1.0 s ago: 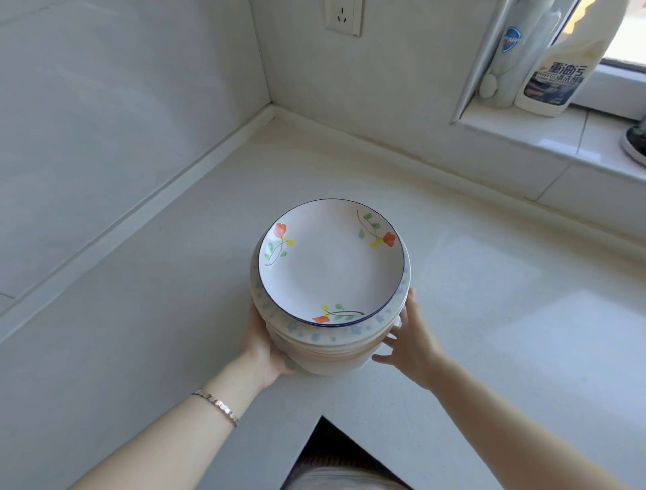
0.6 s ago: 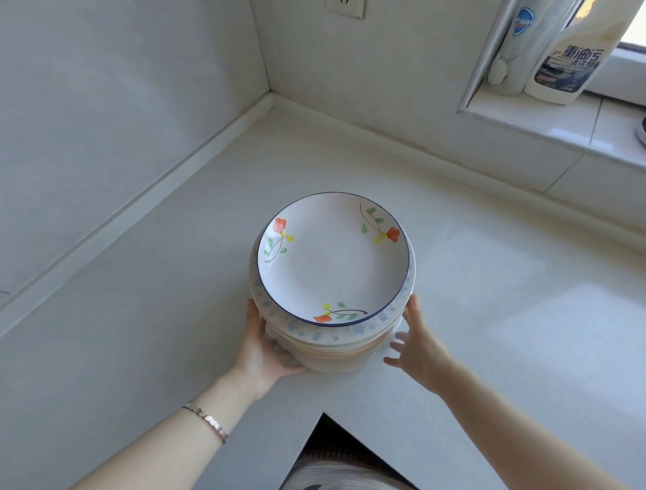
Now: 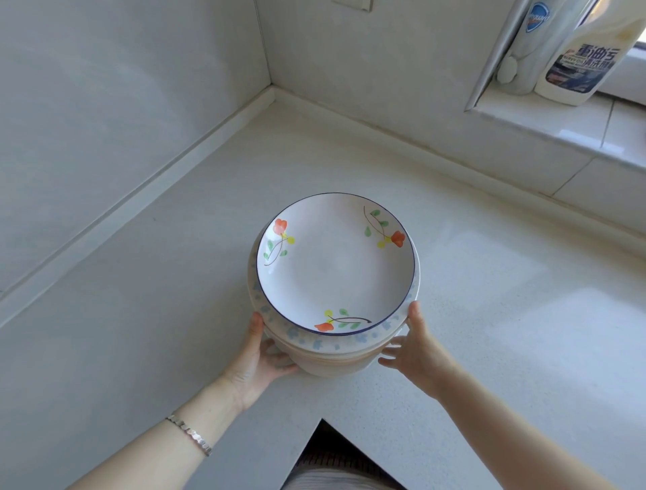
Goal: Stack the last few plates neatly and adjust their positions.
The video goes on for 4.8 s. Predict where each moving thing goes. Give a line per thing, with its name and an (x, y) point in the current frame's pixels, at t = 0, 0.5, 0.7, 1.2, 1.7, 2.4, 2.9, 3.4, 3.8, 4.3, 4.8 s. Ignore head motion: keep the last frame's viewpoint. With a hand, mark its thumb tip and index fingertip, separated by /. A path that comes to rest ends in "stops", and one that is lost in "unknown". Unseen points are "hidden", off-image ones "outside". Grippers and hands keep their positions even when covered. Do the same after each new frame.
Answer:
stack of plates: (334, 282) (326, 211) (321, 177) (309, 128) (307, 125) (302, 126) (297, 124) (294, 115) (294, 116) stops
left hand: (264, 319)/(295, 311) (265, 211)/(281, 231) (259, 172)/(280, 191) (255, 108)/(267, 137) (253, 144)/(264, 158) (282, 185)/(282, 188) (281, 184)/(282, 182) (244, 136)/(234, 128) (258, 74)/(236, 64) (249, 93)/(250, 77) (230, 81)/(240, 93)
right hand: (410, 311)/(381, 301) (375, 222)/(362, 233) (364, 189)/(350, 193) (348, 111)/(334, 137) (351, 134)/(350, 164) (334, 175)/(333, 177) (331, 170)/(330, 171) (344, 132)/(348, 124) (313, 70)/(334, 52) (324, 80)/(324, 58) (340, 78)/(337, 88)

